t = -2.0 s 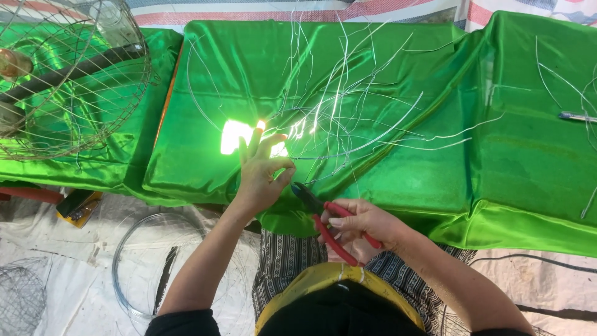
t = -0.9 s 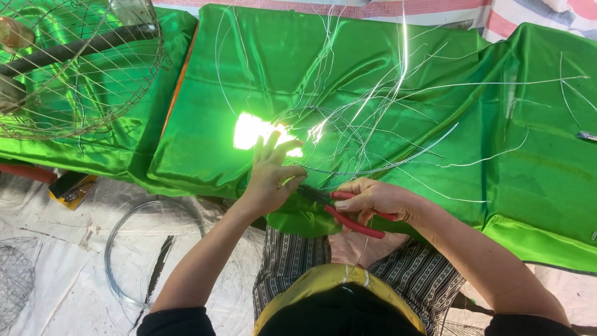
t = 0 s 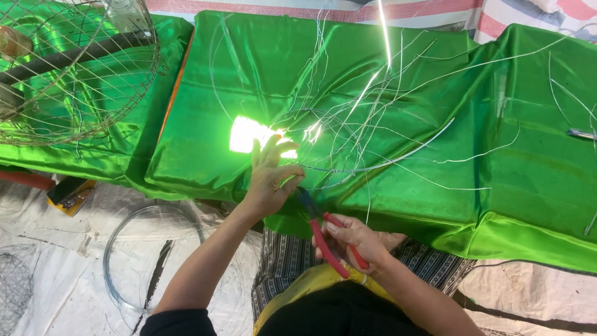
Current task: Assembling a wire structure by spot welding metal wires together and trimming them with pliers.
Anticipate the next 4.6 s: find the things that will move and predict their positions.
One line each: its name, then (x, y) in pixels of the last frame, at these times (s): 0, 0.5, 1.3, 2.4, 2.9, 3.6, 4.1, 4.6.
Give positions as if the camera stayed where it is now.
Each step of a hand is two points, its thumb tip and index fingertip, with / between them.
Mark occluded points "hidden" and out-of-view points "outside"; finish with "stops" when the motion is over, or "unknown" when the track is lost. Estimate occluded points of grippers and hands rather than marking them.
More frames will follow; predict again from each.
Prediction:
red-handled pliers: (326, 231) (324, 236) (319, 230) (337, 231) (324, 231) (429, 201) (328, 206) (328, 206)
wire frame with loose strands: (341, 133) (340, 135) (340, 132) (341, 132) (336, 128) (343, 119) (340, 119) (338, 121)
left hand: (302, 176)/(302, 178) (300, 177)/(303, 182) (301, 175)/(303, 183) (297, 172)/(303, 182) (297, 168)/(301, 178) (302, 158)/(308, 161) (292, 167)/(311, 164) (293, 170)/(308, 167)
right hand: (329, 226)/(323, 230) (328, 232)/(325, 239) (321, 233)/(315, 237) (332, 223)/(318, 231) (335, 219)/(314, 223) (399, 212)/(419, 202) (369, 194)/(358, 186) (329, 165)/(312, 162)

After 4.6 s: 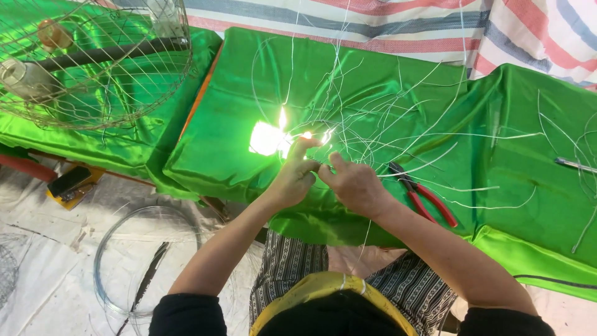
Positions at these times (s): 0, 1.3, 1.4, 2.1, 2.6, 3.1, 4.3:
wire frame with loose strands: (354, 133) (350, 130) (349, 129) (341, 133) stops
left hand: (310, 175)/(323, 174) (300, 175)/(309, 176) (300, 176)/(309, 175) (299, 177)/(311, 182) (300, 181)/(313, 188) (300, 181)/(310, 192) (296, 179)/(307, 189)
right hand: (342, 174)/(328, 169) (340, 166)/(325, 168) (339, 165)/(324, 168) (318, 172)/(327, 172) (315, 181)/(323, 174) (311, 179)/(322, 175) (312, 176)/(322, 177)

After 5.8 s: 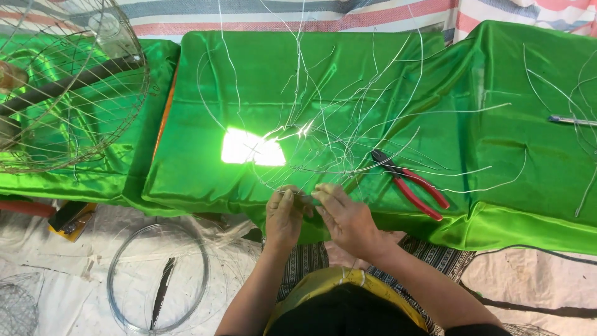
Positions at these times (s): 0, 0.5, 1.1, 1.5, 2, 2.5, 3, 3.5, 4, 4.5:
red-handled pliers: (408, 183) (408, 183) (414, 171) (404, 203) (352, 234) (350, 225) (347, 224) (347, 224) (342, 229) (338, 228)
left hand: (287, 193)/(299, 192) (284, 204)/(292, 206) (291, 200)/(293, 191) (288, 193)/(290, 190) (295, 194)/(294, 190) (293, 196)/(296, 191) (290, 197)/(298, 193) (289, 198)/(298, 193) (298, 194)/(291, 203) (294, 185)/(300, 179)
right hand: (319, 207)/(311, 195) (352, 210)/(356, 205) (397, 187)/(411, 180) (400, 221)/(402, 218) (345, 251)/(340, 244) (344, 241)/(337, 232) (343, 239)/(335, 232) (346, 237)/(337, 231) (332, 241)/(324, 234) (331, 240)/(326, 234)

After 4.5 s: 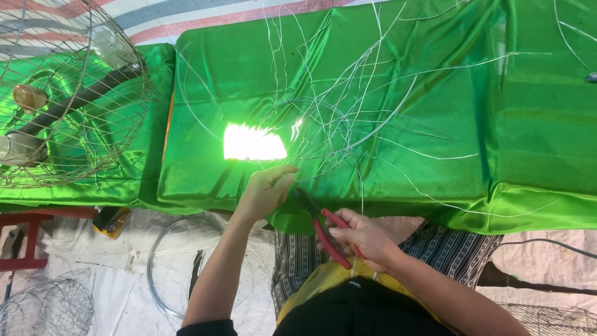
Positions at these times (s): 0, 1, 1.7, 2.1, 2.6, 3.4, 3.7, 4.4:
red-handled pliers: (326, 225) (323, 215) (318, 218) (317, 215) (312, 213) (308, 232) (309, 228) (409, 160)
wire frame with loose strands: (322, 123) (319, 115) (312, 117) (310, 120) (305, 118) (307, 119) (307, 116) (308, 111)
left hand: (290, 179)/(297, 172) (304, 161)/(291, 154) (296, 160)/(286, 156) (293, 166)/(282, 160) (287, 161)/(278, 159) (287, 169)/(277, 169) (291, 166)/(277, 168) (296, 155)/(282, 157)
right hand: (332, 233)/(327, 227) (330, 223)/(322, 217) (328, 224)/(320, 220) (328, 219)/(319, 216) (323, 217)/(313, 214) (316, 240)/(308, 228) (318, 239)/(308, 223) (404, 185)/(414, 154)

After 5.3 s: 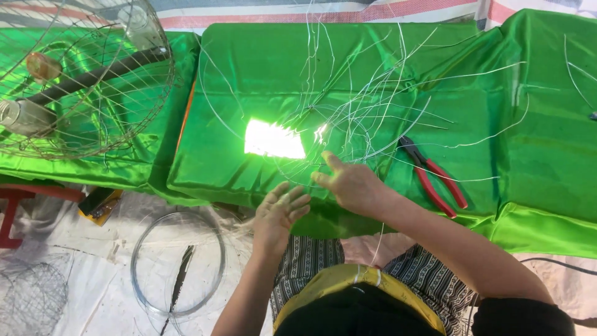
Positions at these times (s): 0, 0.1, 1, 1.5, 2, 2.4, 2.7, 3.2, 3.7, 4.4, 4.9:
left hand: (286, 197)/(287, 184) (286, 198)/(286, 183) (292, 178)/(302, 174) (295, 177)/(305, 178) (295, 178)/(305, 181) (299, 179)/(308, 181) (299, 176)/(308, 178) (297, 178)/(307, 182) (306, 177)/(316, 198) (306, 180)/(310, 207) (306, 182)/(314, 192)
right hand: (341, 184)/(315, 177) (341, 183)/(313, 178) (314, 167)/(315, 165) (340, 170)/(328, 166) (336, 160)/(330, 165) (338, 167)/(330, 174) (329, 174)/(328, 180) (320, 190)/(325, 182) (327, 174)/(331, 180) (329, 170)/(329, 179) (325, 171)/(319, 178)

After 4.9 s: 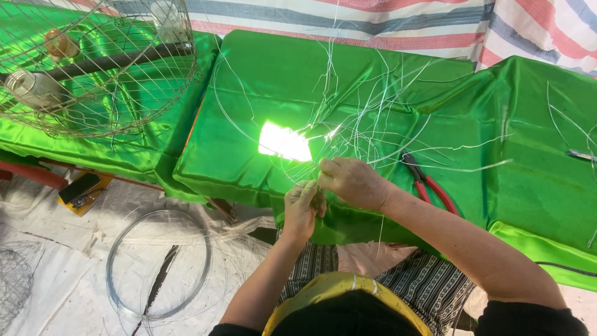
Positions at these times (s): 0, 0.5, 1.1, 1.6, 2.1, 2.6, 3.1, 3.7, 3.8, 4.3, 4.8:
red-handled pliers: (427, 185) (427, 185) (427, 185) (427, 185) (427, 185) (427, 185) (427, 185) (423, 186) (421, 184) (434, 235) (382, 238)
wire frame with loose strands: (343, 137) (345, 135) (351, 137) (354, 138) (355, 138) (359, 142) (359, 143) (359, 141) (359, 140) (358, 143) (359, 146)
left hand: (314, 183)/(320, 193) (311, 182)/(321, 190) (321, 182)/(330, 200) (324, 185)/(335, 202) (329, 187)/(336, 198) (333, 190)/(337, 200) (333, 190)/(335, 198) (332, 187)/(333, 195) (332, 187)/(334, 196) (336, 189)/(332, 197) (339, 196)/(339, 205)
right hand: (333, 174)/(327, 180) (340, 198)/(339, 189) (343, 193)/(342, 190) (347, 193)/(347, 194) (350, 193)/(351, 193) (352, 196)/(353, 195) (398, 193)/(407, 187) (408, 199)/(424, 192) (410, 195)/(424, 192) (432, 252)/(423, 233) (386, 248)/(369, 237)

